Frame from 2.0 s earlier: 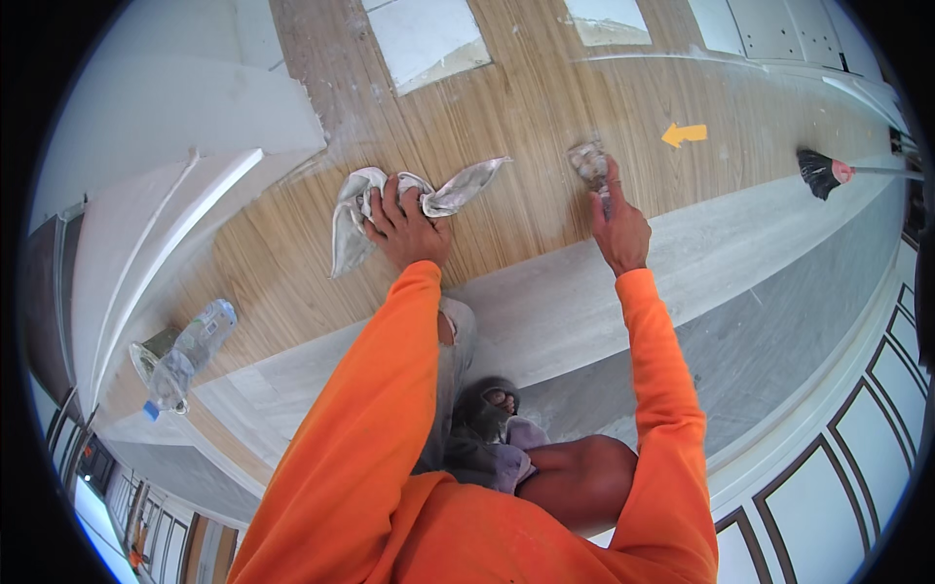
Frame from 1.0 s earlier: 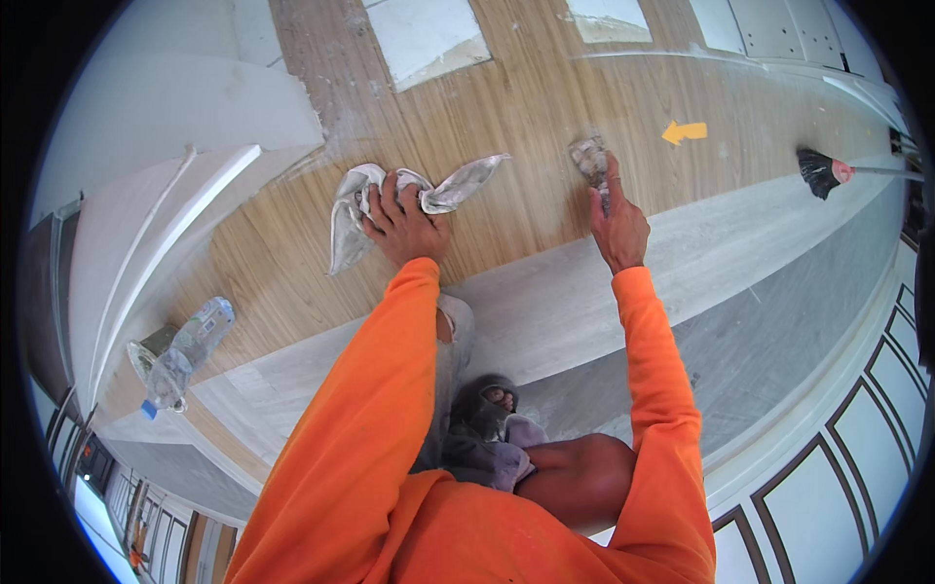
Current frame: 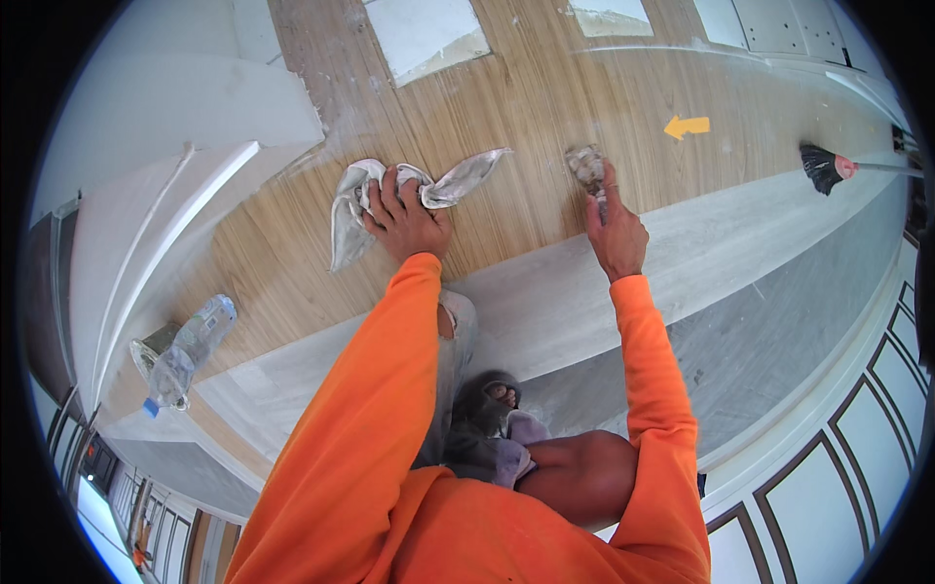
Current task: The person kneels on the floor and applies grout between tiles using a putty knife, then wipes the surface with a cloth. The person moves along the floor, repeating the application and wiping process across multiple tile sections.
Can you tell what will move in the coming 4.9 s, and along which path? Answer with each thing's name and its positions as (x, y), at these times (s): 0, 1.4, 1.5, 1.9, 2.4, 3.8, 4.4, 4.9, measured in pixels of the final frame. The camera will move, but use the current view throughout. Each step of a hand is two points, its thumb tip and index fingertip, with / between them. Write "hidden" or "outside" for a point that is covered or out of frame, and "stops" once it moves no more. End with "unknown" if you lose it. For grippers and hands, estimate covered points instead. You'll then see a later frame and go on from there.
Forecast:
metal putty knife: (589, 172) (569, 176) (586, 170) (577, 172) (586, 173) (582, 186) stops

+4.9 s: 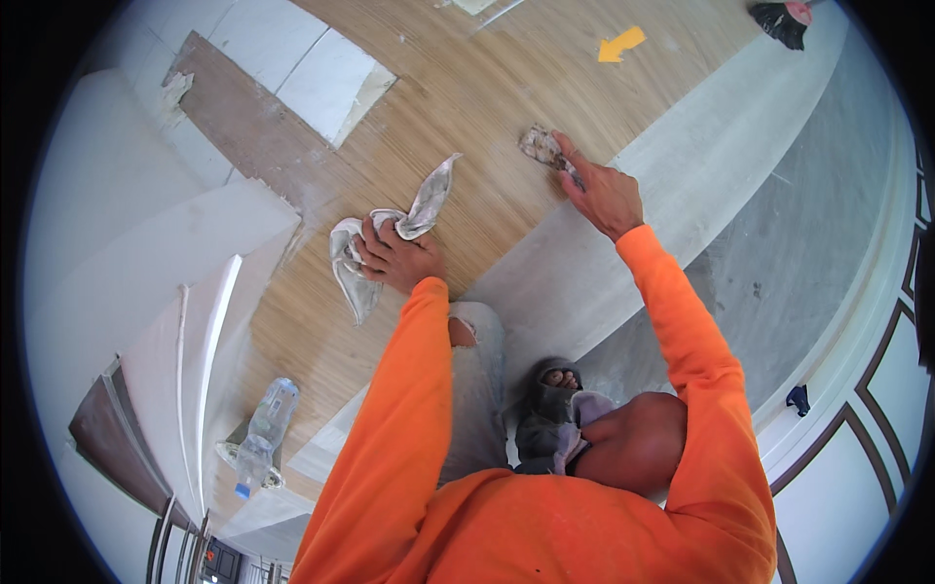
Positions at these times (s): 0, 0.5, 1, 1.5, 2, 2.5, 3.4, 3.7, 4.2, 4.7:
right hand: (567, 174)/(561, 130) (560, 181)/(569, 138) (560, 189)/(572, 147) (558, 182)/(569, 140) (557, 184)/(567, 140) (561, 192)/(572, 147) (555, 180)/(566, 140) stops

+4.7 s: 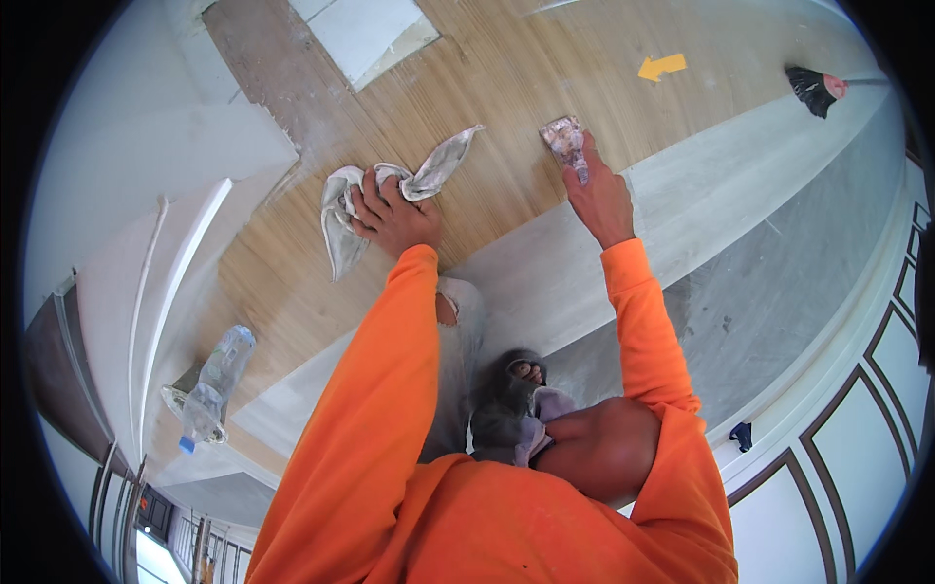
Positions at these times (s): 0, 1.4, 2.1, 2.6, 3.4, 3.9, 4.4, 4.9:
metal putty knife: (567, 145) (570, 141) (572, 140) (543, 161) (539, 156) (536, 169) (540, 190) (553, 177)
right hand: (570, 171)/(591, 136) (575, 166)/(592, 132) (569, 171)/(593, 132) (547, 194)/(557, 151) (549, 189)/(553, 145) (555, 200)/(548, 159) (562, 216)/(561, 175) (558, 204)/(563, 164)

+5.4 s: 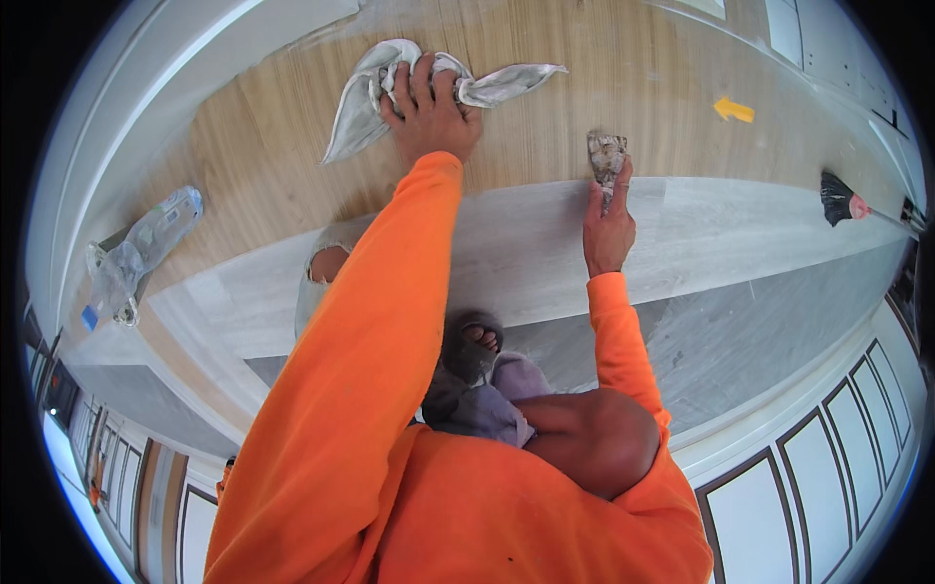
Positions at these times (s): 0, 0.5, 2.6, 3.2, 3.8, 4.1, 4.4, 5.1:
metal putty knife: (606, 161) (569, 168) (536, 143) (542, 127) (541, 134) (547, 129) (543, 136) (541, 141)
right hand: (585, 185)/(613, 154) (570, 198)/(593, 162) (549, 171)/(565, 126) (564, 154)/(561, 108) (566, 159)/(558, 112) (569, 162)/(561, 116) (571, 162)/(561, 117) (566, 169)/(561, 125)

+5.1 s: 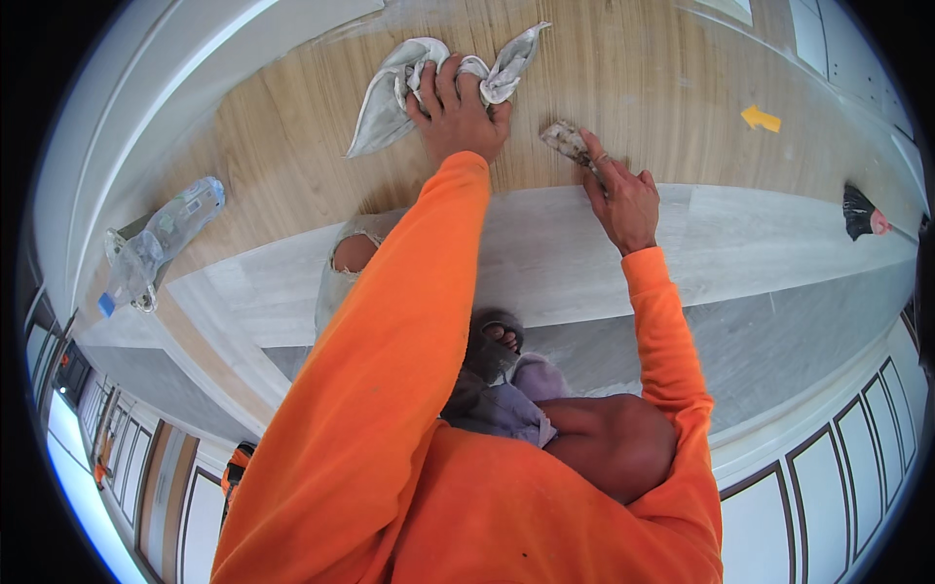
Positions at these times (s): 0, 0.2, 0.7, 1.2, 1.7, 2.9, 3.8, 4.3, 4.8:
metal putty knife: (570, 145) (571, 147) (556, 147) (542, 152) (536, 164) (574, 112) (600, 69) stops
right hand: (594, 175)/(591, 130) (593, 178)/(590, 133) (586, 173)/(585, 131) (577, 176)/(569, 133) (565, 194)/(551, 152) (597, 145)/(595, 98) (601, 105)/(611, 62) stops

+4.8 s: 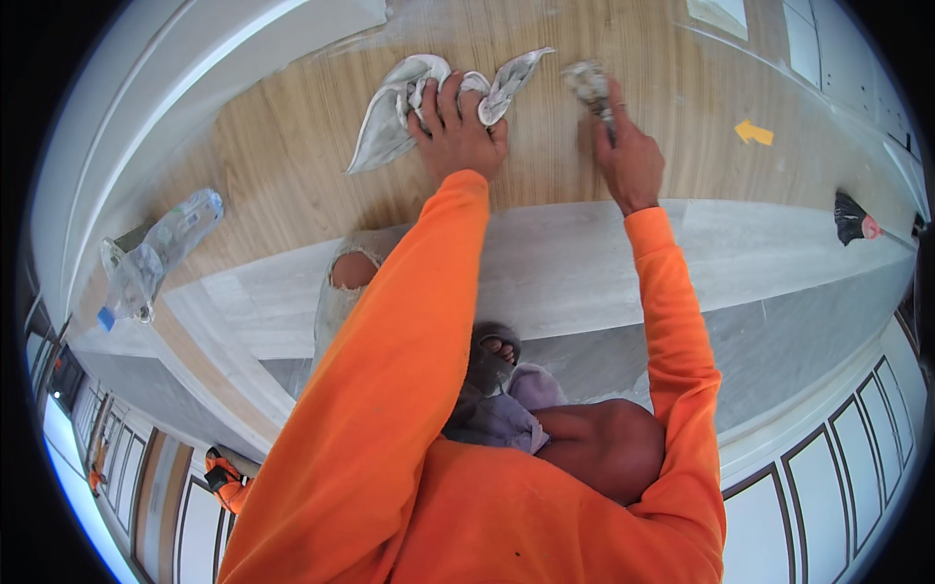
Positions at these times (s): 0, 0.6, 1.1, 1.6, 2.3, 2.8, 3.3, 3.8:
metal putty knife: (592, 91) (597, 68) (571, 30) (576, 43) (702, 125) (686, 121) (740, 238) (722, 263)
left hand: (494, 119)/(476, 96) (490, 122)/(472, 98) (493, 122)/(474, 100) (493, 122)/(476, 98) (483, 124)/(469, 101) (481, 120)/(465, 94) (477, 122)/(461, 96) (447, 102)/(390, 56)
right hand: (595, 123)/(606, 79) (606, 96)/(626, 58) (580, 58)/(598, 21) (588, 73)/(610, 36) (681, 135)/(714, 119) (669, 138)/(701, 118) (724, 234)/(724, 240) (708, 257)/(708, 268)

